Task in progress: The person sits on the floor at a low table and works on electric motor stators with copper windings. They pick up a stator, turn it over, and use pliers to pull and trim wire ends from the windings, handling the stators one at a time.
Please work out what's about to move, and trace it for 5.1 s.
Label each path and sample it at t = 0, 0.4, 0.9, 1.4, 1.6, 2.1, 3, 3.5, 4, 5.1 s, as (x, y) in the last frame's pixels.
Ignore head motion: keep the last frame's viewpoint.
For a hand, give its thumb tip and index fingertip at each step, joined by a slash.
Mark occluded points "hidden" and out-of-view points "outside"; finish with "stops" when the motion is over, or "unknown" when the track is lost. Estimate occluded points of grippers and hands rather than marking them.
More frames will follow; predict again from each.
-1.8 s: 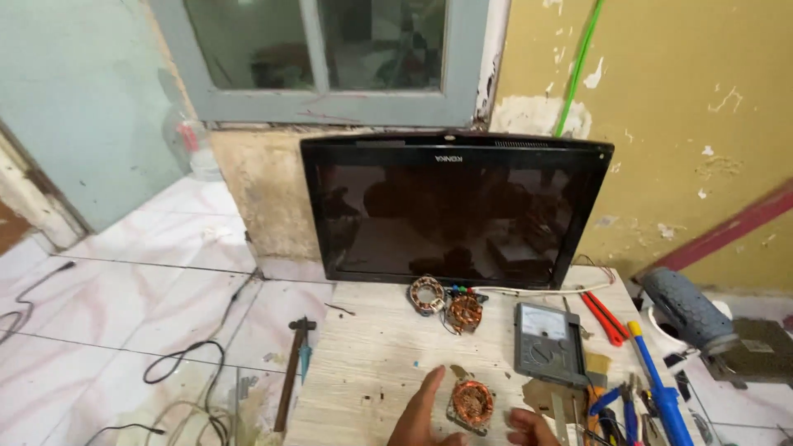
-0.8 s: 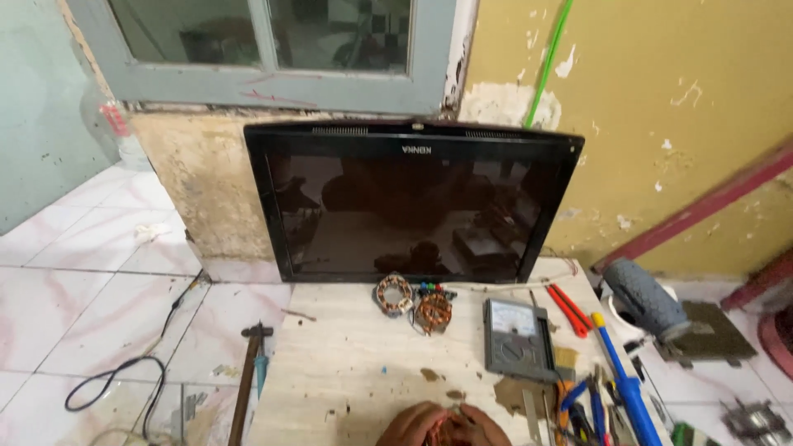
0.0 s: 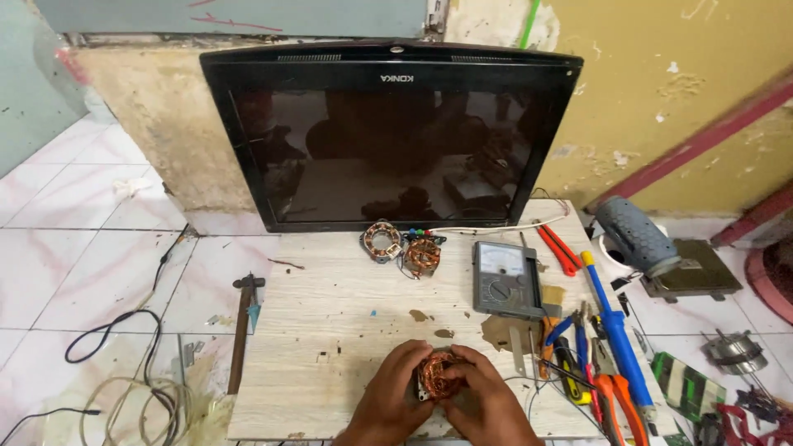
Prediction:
square stator with copper windings: (437, 375) (436, 374) (429, 376) (437, 387) (435, 401) (431, 404) (423, 398) (429, 396) (432, 399) (414, 379)
left hand: (430, 406)/(430, 351) (437, 404)/(429, 349) (443, 397)/(432, 358) (438, 414)/(444, 355) (450, 425)/(444, 367) (456, 435)/(423, 362) (448, 421)/(421, 360) (441, 421)/(427, 367) (440, 423)/(433, 372) (432, 395)/(420, 359)
right hand: (444, 412)/(446, 384) (438, 412)/(445, 382) (434, 400)/(447, 367) (470, 374)/(464, 376) (476, 376)/(465, 380) (455, 401)/(455, 402) (460, 430)/(454, 432) (480, 386)/(470, 385) (475, 390)/(465, 399) (508, 368)/(527, 346)

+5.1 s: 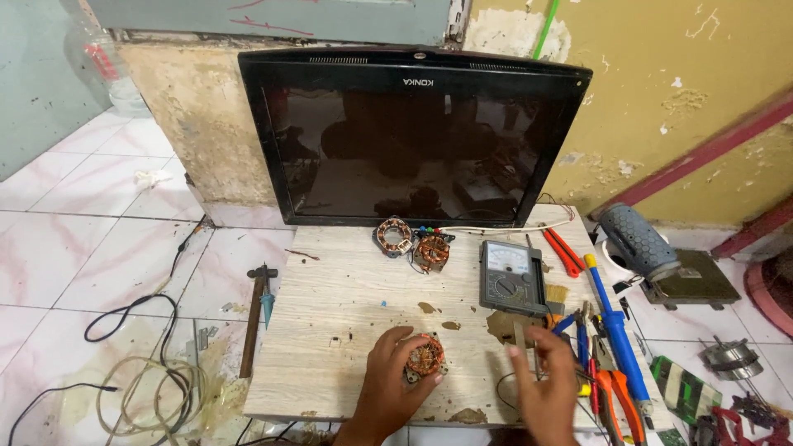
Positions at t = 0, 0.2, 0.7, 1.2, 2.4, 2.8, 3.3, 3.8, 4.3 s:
left hand: (438, 375)/(427, 343) (434, 370)/(433, 367) (415, 358)/(419, 354) (434, 381)/(426, 370) (418, 357)/(417, 359) (427, 362)/(423, 363) (423, 380)/(424, 361) (419, 361)/(427, 355) (427, 366)/(425, 365)
right hand: (511, 354)/(529, 334) (453, 374)/(462, 338) (473, 367)/(466, 364) (473, 374)/(467, 385) (466, 357)/(457, 353) (455, 362)/(445, 355) (454, 364)/(444, 357) (445, 367)/(436, 359) (442, 368)/(438, 351)

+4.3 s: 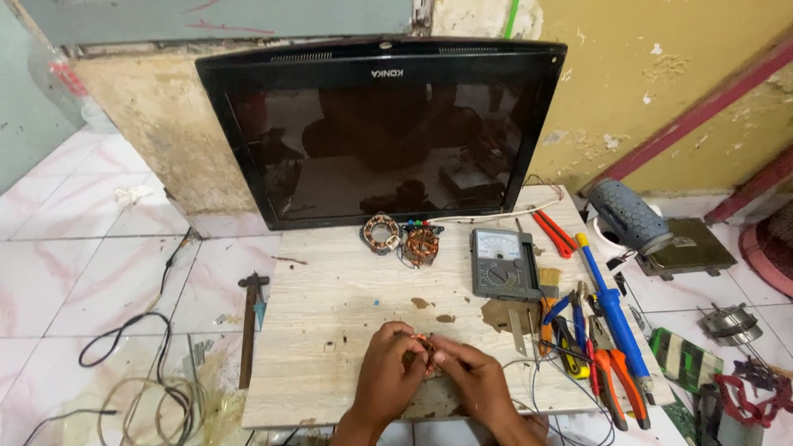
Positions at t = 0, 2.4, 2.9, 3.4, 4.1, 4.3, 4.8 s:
square stator with copper windings: (423, 354) (400, 369) (407, 368) (415, 366) (391, 358) (396, 362) (424, 381)
left hand: (423, 360)/(421, 358) (404, 375)/(400, 368) unknown

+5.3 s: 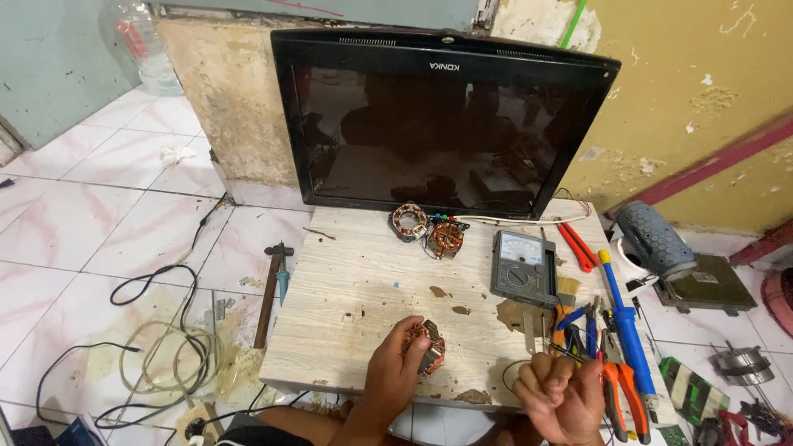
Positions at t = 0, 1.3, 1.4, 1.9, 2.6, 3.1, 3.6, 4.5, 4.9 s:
square stator with copper windings: (425, 347) (405, 332) (405, 332) (429, 350) (429, 353) (438, 363) (440, 365) (441, 366) (432, 357)
left hand: (422, 341)/(423, 323) (398, 325)/(399, 307) (396, 326)/(395, 307) (433, 358)/(430, 323) (448, 374)/(434, 330) (454, 385)/(448, 342) (454, 388)/(451, 346) (448, 392)/(449, 342) (444, 374)/(433, 332)
right hand: (593, 359)/(560, 389) (546, 337)/(545, 331) (545, 341)/(542, 333) (480, 365)/(476, 355) (521, 357)/(513, 336) (462, 386)/(457, 375) (464, 390)/(459, 381) (473, 374)/(468, 374) (531, 344)/(523, 353)

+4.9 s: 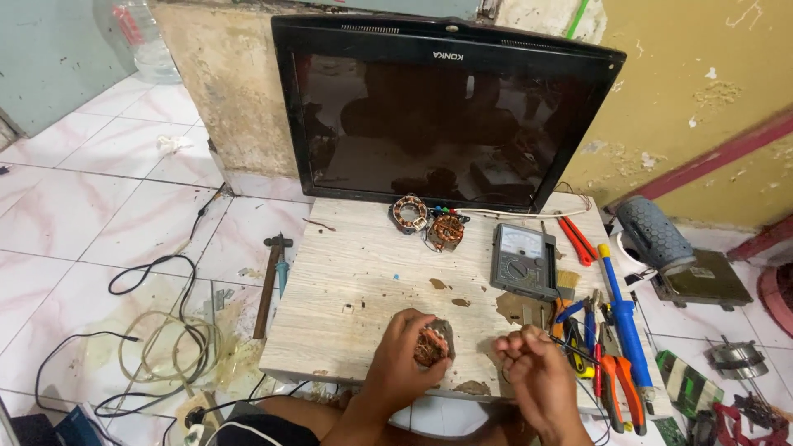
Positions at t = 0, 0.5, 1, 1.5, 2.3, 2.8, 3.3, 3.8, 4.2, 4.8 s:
square stator with copper windings: (432, 344) (430, 339) (428, 333) (431, 332) (419, 347) (430, 342) (430, 342) (430, 342) (430, 342) (454, 342)
left hand: (445, 362)/(434, 320) (444, 350)/(436, 311) (440, 341)/(426, 307) (448, 356)/(451, 348) (386, 313)/(397, 312) (361, 302)/(368, 296) (443, 388)/(430, 308) (422, 343)/(429, 327) (396, 329)/(400, 314) (408, 334)/(409, 322)
right hand: (532, 334)/(523, 343) (520, 333)/(503, 332) (528, 332)/(518, 328) (540, 348)/(521, 354) (418, 396)/(453, 328) (436, 379)/(449, 339) (516, 337)/(509, 327) (545, 339)/(547, 302) (427, 384)/(461, 310) (459, 349)/(480, 318)

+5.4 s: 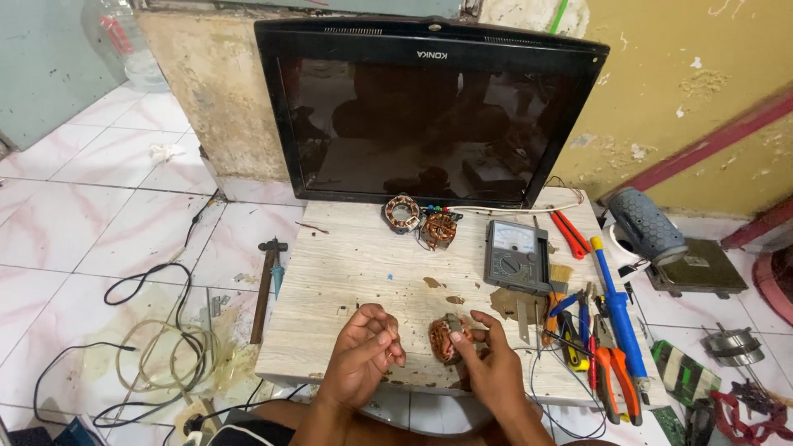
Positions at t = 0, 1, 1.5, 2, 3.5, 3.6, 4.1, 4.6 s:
square stator with copper windings: (449, 338) (451, 339) (451, 339) (451, 339) (433, 358) (434, 354) (426, 337) (409, 329)
left hand: (388, 335)/(384, 317) (432, 381)/(444, 375) unknown
right hand: (456, 340)/(472, 315) (528, 378)/(509, 384) (503, 351)/(515, 332) (474, 360)/(468, 361) (643, 334)/(629, 360) (643, 331)/(629, 357) (740, 353)/(718, 359) (775, 372)/(757, 350)

